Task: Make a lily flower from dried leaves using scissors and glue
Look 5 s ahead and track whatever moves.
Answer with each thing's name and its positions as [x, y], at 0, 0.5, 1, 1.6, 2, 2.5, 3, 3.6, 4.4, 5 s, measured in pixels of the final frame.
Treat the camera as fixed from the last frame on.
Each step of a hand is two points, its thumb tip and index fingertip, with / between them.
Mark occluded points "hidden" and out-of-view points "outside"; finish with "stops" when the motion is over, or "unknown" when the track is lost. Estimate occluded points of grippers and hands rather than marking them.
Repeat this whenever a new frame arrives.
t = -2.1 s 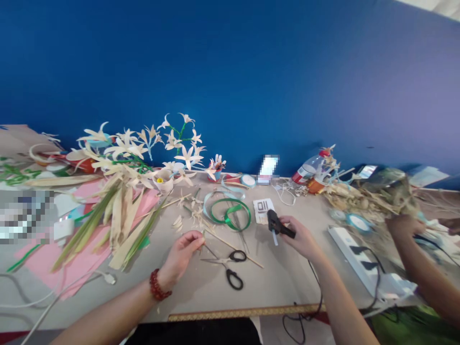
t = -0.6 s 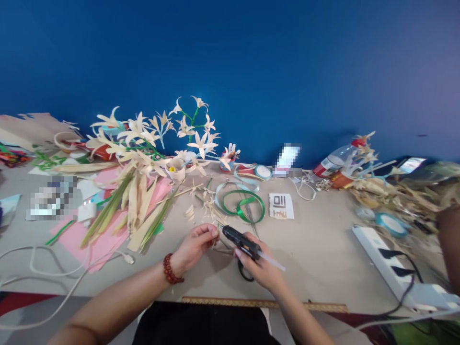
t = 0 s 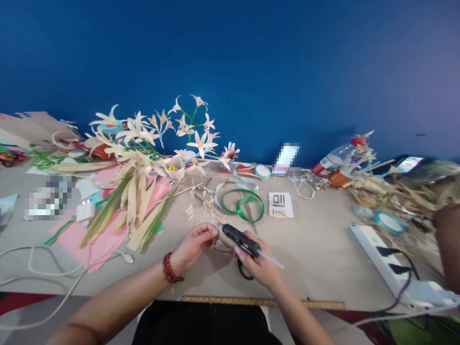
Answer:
black hot glue gun: [241, 241] [241, 241] [239, 244] [286, 220] [284, 222] [286, 225] stops
thin lily stem with bud: [217, 231] [217, 231] [216, 232] [214, 228] [195, 210] [182, 201] [195, 213] [211, 224] [211, 236] [211, 238]
small dried leaf petal: hidden hidden hidden hidden hidden hidden [210, 218] [217, 225] [219, 237] [216, 228]
left hand: [217, 231]/[216, 235] [217, 231]/[215, 236] [217, 231]/[216, 235] [215, 228]/[212, 233] [188, 204]/[188, 207] [179, 201]/[179, 204] [193, 209]/[192, 213] [211, 223]/[210, 225] [215, 231]/[213, 234] [216, 233]/[215, 236]
right hand: [237, 248]/[239, 252] [237, 249]/[241, 253] [236, 252]/[241, 254] [290, 231]/[291, 221] [290, 226]/[291, 221] [194, 218]/[189, 217] [213, 216]/[213, 218] [220, 227]/[219, 222] [219, 236]/[217, 236] [219, 227]/[224, 228]

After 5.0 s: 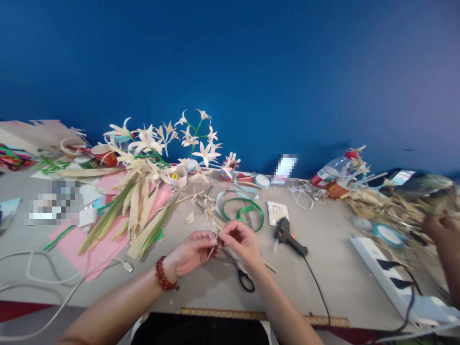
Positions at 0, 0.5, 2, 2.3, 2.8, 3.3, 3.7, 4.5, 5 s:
thin lily stem with bud: [213, 246] [213, 247] [212, 251] [212, 250] [212, 251] [212, 251] [218, 241] [215, 238] [213, 235]
left hand: [218, 241]/[217, 244] [218, 241]/[218, 245] [217, 245]/[217, 248] [216, 244]/[217, 248] [216, 245]/[216, 249] [216, 247]/[215, 250] [216, 243]/[214, 245] [213, 241]/[213, 242] [209, 238]/[211, 240]
right hand: [222, 235]/[226, 237] [221, 233]/[224, 235] [220, 235]/[224, 236] [221, 234]/[224, 234] [218, 238]/[223, 235] [220, 238]/[223, 236] [223, 237]/[226, 235] [222, 241]/[219, 241] [220, 242]/[216, 239]

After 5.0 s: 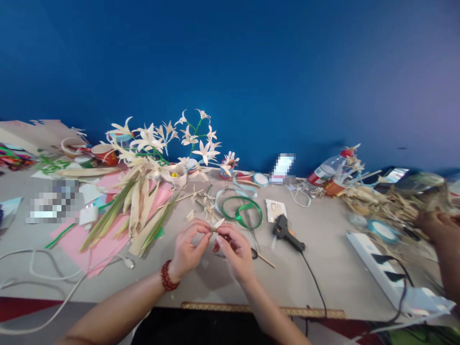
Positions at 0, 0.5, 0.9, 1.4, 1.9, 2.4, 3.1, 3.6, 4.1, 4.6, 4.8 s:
black hot glue gun: [284, 230] [284, 230] [284, 229] [284, 230] [295, 227] [334, 226] [244, 248] [236, 247] stops
right hand: [219, 237]/[215, 234] [231, 237]/[230, 236] [293, 235]/[294, 233] [290, 240]/[288, 231] [299, 237]/[297, 232] [333, 238]/[336, 228] [238, 258]/[236, 257] [232, 256]/[233, 257] stops

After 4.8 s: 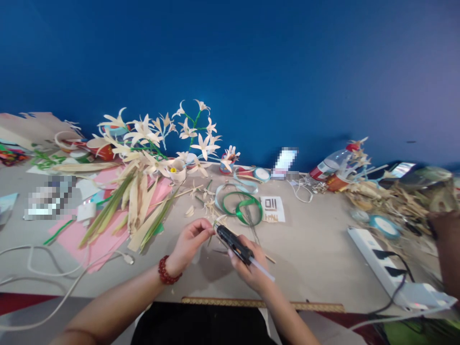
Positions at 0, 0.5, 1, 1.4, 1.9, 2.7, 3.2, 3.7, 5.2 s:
black hot glue gun: [234, 244] [235, 245] [242, 239] [280, 225] [278, 227] [281, 229] stops
thin lily stem with bud: [213, 230] [212, 231] [213, 229] [204, 220] [181, 207] [194, 213] [211, 223] [227, 230] [226, 232]
small dried leaf petal: [219, 219] [219, 220] [218, 219] hidden hidden [198, 206] hidden hidden hidden
small dried leaf petal: hidden hidden hidden hidden hidden hidden [219, 218] [229, 224] [229, 225]
left hand: [213, 229]/[211, 233] [213, 229]/[211, 233] [211, 229]/[209, 232] [203, 219]/[201, 221] [179, 207]/[178, 209] [191, 217]/[189, 219] [208, 225]/[208, 227] [225, 230]/[224, 232] [226, 235]/[223, 238]
right hand: [232, 252]/[234, 253] [232, 253]/[233, 253] [241, 248]/[241, 244] [286, 235]/[285, 226] [284, 231]/[280, 225] [194, 217]/[190, 219] [222, 221]/[226, 224] [234, 229]/[234, 230] [233, 227]/[232, 229]

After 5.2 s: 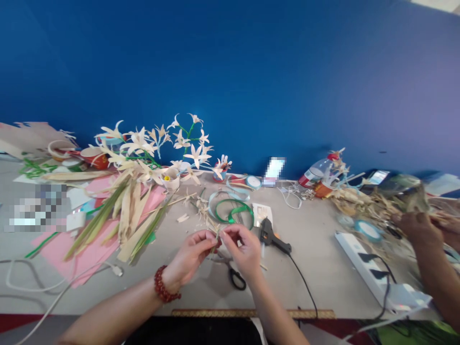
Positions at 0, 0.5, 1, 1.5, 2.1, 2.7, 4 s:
thin lily stem with bud: [217, 238] [217, 238] [218, 243] [218, 247] [219, 241] [218, 240] [211, 229]
small dried leaf petal: [220, 231] [219, 231] [219, 239] [225, 240] [221, 236] [221, 234] [215, 230]
left hand: [217, 240]/[214, 244] [217, 242]/[214, 246] [218, 245]/[216, 244] [218, 246]/[218, 248] [217, 243]/[215, 246] [217, 241]/[215, 246] [208, 233]/[208, 236]
right hand: [224, 233]/[223, 235] [222, 236]/[221, 232] [222, 245]/[221, 243] [222, 247]/[222, 249] [225, 240]/[224, 240] [222, 238]/[223, 237] [253, 235]/[250, 241]

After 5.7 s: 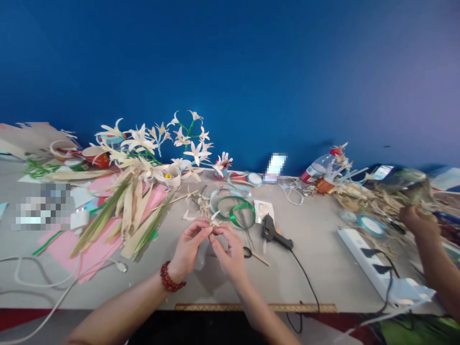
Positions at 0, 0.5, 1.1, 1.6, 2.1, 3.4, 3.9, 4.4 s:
black hot glue gun: [272, 231] [272, 231] [272, 231] [272, 231] [272, 231] [312, 214] [256, 252] [235, 254]
thin lily stem with bud: [212, 224] [214, 226] [217, 232] [219, 233] [218, 232] [218, 227] stops
small dried leaf petal: [214, 217] [216, 217] [217, 222] [221, 225] [220, 225] [221, 220] stops
small dried leaf petal: [215, 224] [218, 225] [221, 228] [225, 233] [223, 232] stops
left hand: [210, 229]/[209, 230] [211, 232]/[210, 232] [214, 237]/[214, 239] [216, 238]/[217, 238] [215, 235]/[214, 236] stops
right hand: [213, 236]/[211, 234] [213, 236]/[213, 239] [216, 241]/[217, 243] [216, 243]/[218, 244] [227, 242]/[224, 237] [315, 221]/[299, 213] [248, 267]/[246, 255] [236, 267]/[233, 253]

